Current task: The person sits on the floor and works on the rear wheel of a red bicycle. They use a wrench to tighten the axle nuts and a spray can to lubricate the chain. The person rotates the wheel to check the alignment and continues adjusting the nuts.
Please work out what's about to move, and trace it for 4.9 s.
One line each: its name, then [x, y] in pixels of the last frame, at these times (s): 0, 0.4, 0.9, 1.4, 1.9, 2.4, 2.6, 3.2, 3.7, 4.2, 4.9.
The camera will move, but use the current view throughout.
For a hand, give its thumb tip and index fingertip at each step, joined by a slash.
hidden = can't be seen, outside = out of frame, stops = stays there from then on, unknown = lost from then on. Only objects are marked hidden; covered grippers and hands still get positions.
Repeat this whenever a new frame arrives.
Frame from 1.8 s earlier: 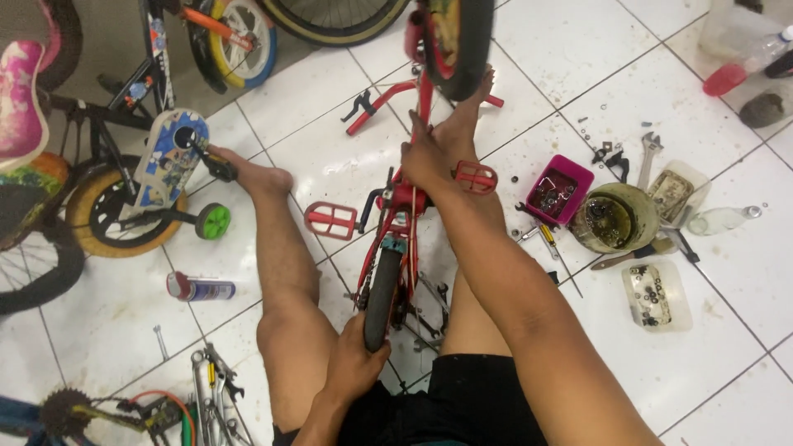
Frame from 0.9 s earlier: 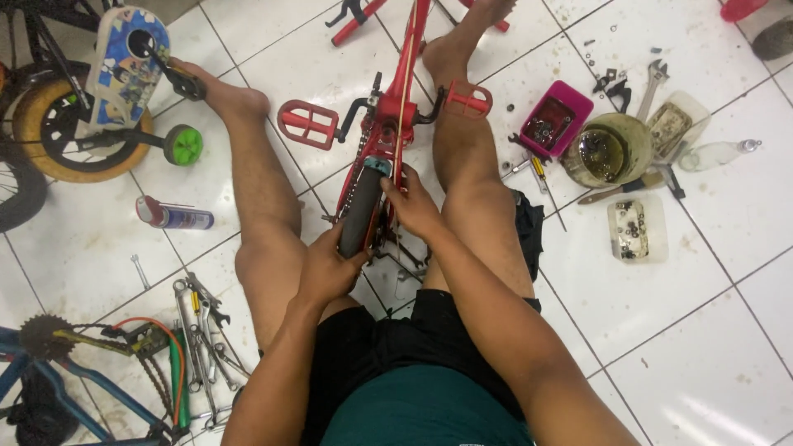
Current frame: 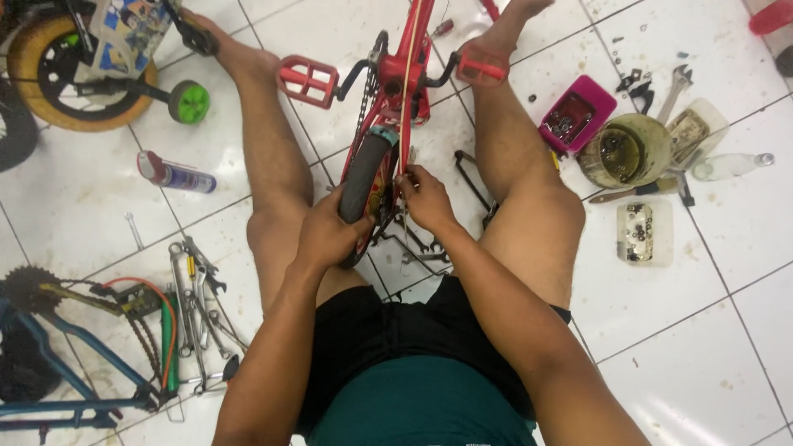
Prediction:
small red bicycle: [394, 99] [378, 126] [369, 168] [368, 169] [371, 163] [369, 163] [369, 165] [373, 173] stops
silver combination wrench: hidden hidden hidden hidden hidden hidden [433, 189] [384, 257] [384, 251] [380, 247] [388, 256]
left hand: [371, 220]/[358, 191] [367, 228]/[333, 191] [393, 251]/[371, 230] [397, 245]/[378, 222] [393, 249]/[374, 223] [395, 253]/[376, 222] [391, 249]/[379, 224] [375, 242]/[388, 251] [380, 239]/[378, 222] [379, 235]/[392, 245] [372, 237]/[379, 222]
right hand: [400, 176]/[407, 168] [409, 221]/[414, 212] [390, 222]/[388, 220] [395, 210]/[396, 208] [429, 214]/[435, 213] [428, 199]/[431, 205] [429, 194]/[428, 190] [385, 250]/[376, 251] [379, 246]/[371, 242] [379, 237]/[379, 247] [383, 247]/[375, 253]

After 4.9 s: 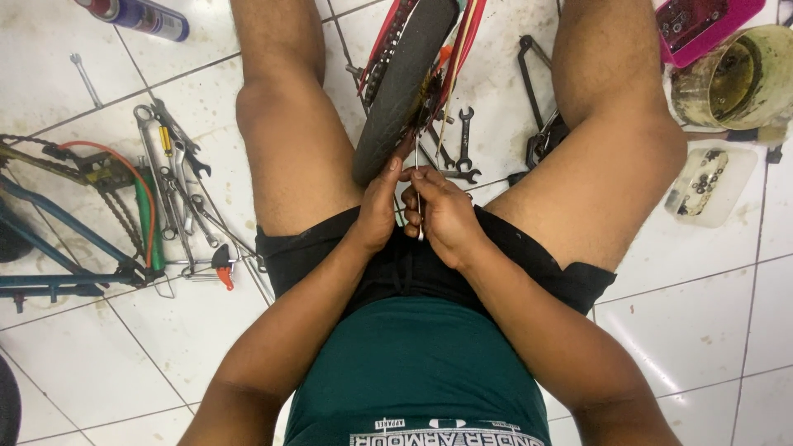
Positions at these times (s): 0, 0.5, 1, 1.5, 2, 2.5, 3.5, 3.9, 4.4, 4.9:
silver combination wrench: [418, 186] [440, 167] [465, 169] [454, 131] [445, 123] [440, 117] [417, 169] [412, 171] [421, 163] [423, 156]
left hand: [404, 162]/[412, 136] [401, 153]/[410, 133] [393, 158]/[411, 132] [393, 151]/[405, 130] [399, 152]/[404, 133] [398, 156]/[404, 133] [384, 152]/[412, 133] [384, 153]/[409, 134] [392, 150]/[407, 128] [392, 154]/[407, 133]
right hand: [413, 173]/[401, 178] [435, 175]/[426, 157] [460, 189]/[459, 154] [417, 134]/[424, 132] [421, 138]/[413, 140] [420, 132]/[419, 143] [419, 166]/[406, 180] [416, 168]/[401, 184] [425, 159]/[418, 155] [427, 160]/[422, 156]

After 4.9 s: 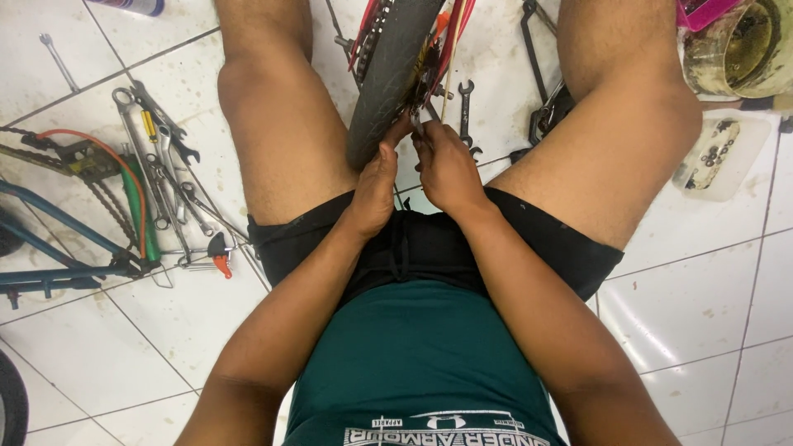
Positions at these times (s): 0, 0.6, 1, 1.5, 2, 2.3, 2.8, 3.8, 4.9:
silver combination wrench: [421, 139] [423, 137] [429, 141] [420, 136] [416, 142] [411, 153] [406, 154] [427, 163] [398, 167]
left hand: [388, 139]/[404, 115] [392, 137]/[404, 110] [388, 142]/[409, 115] [387, 143]/[408, 117] [391, 144]/[406, 114] [388, 142]/[406, 113] [384, 146]/[407, 115] [380, 140]/[404, 111] [367, 135]/[407, 110]
right hand: [426, 143]/[420, 138] [427, 152]/[427, 144] [425, 150]/[426, 166] [416, 136]/[421, 139] [406, 151]/[416, 158] [399, 162]/[408, 172] [400, 166]/[403, 160] [432, 152]/[413, 150] [408, 145]/[401, 154]

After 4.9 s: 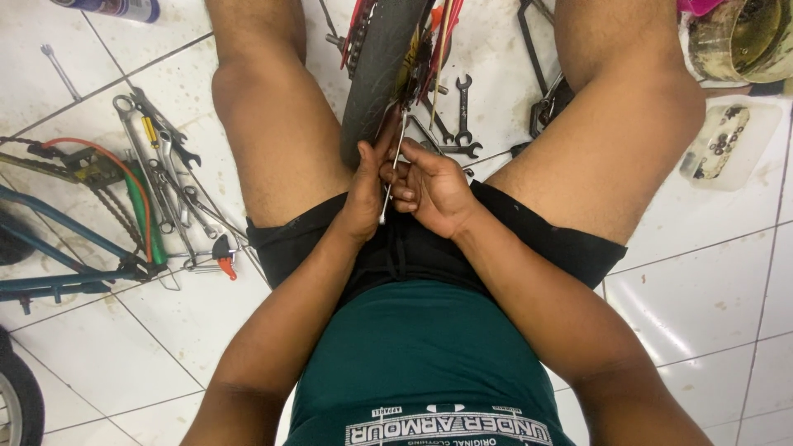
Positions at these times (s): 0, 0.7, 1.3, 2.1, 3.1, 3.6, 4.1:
small red bicycle: [390, 52] [387, 55] [392, 51] [393, 44] [390, 31] [382, 56] [391, 47]
silver combination wrench: [393, 167] [398, 165] [409, 166] [481, 79] [483, 95] [499, 69] [499, 69]
left hand: [359, 135]/[400, 109] [360, 142]/[399, 110] [365, 143]/[399, 111] [366, 146]/[398, 113] [435, 328]/[453, 297] unknown
right hand: [402, 145]/[396, 154] [408, 132]/[399, 142] [395, 159]/[416, 134] [490, 36]/[482, 73] [426, 67]/[435, 78] [401, 103]/[417, 92] [409, 106]/[427, 113]

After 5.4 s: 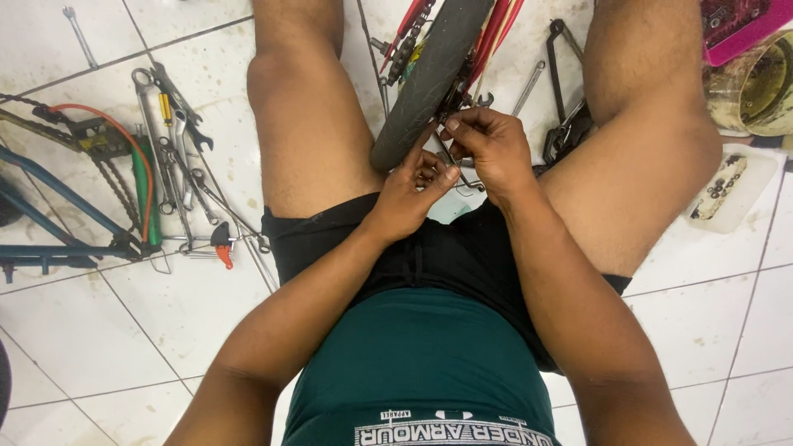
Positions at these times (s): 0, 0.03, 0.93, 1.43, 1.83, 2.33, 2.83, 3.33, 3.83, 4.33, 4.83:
left hand: [454, 170]/[429, 128] [453, 170]/[429, 129] [458, 173]/[432, 128] [459, 173]/[429, 123] [457, 171]/[427, 125] [454, 172]/[433, 130] [453, 174]/[438, 139] [455, 173]/[432, 133] [460, 168]/[432, 133] [443, 146]/[436, 129] [448, 149]/[435, 137]
right hand: [446, 121]/[445, 122] [446, 121]/[446, 122] [449, 122]/[449, 124] [450, 124]/[449, 123] [447, 122]/[444, 123] [448, 122]/[450, 124] [453, 123]/[456, 127] [448, 124]/[448, 127] [458, 157]/[455, 144] [438, 157]/[437, 144] [457, 134]/[452, 133]

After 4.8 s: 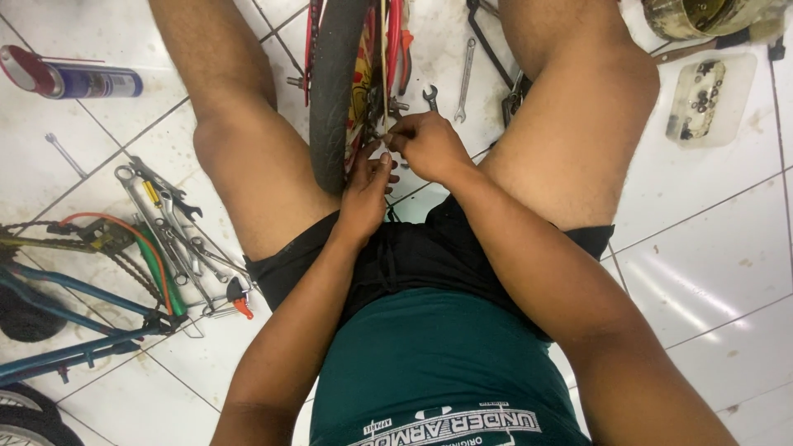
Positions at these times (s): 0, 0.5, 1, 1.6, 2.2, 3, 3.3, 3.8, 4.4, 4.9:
small red bicycle: [351, 72] [351, 73] [350, 74] [351, 76] [343, 80] stops
left hand: [385, 155]/[378, 146] [387, 169]/[400, 171] [378, 179]/[388, 187] [370, 170]/[386, 168] [368, 161]/[382, 167] [360, 150]/[382, 165] [364, 141]/[382, 148] [383, 140]/[388, 134] [382, 163]/[356, 132] [376, 154]/[364, 127]
right hand: [393, 138]/[391, 137] [401, 138]/[401, 136] [390, 173]/[385, 169] [385, 146]/[394, 143] [377, 123]/[385, 124] [380, 134]/[380, 136] [382, 134]/[377, 138] [381, 137]/[377, 137] [373, 132]/[377, 135] [382, 128]/[382, 129]

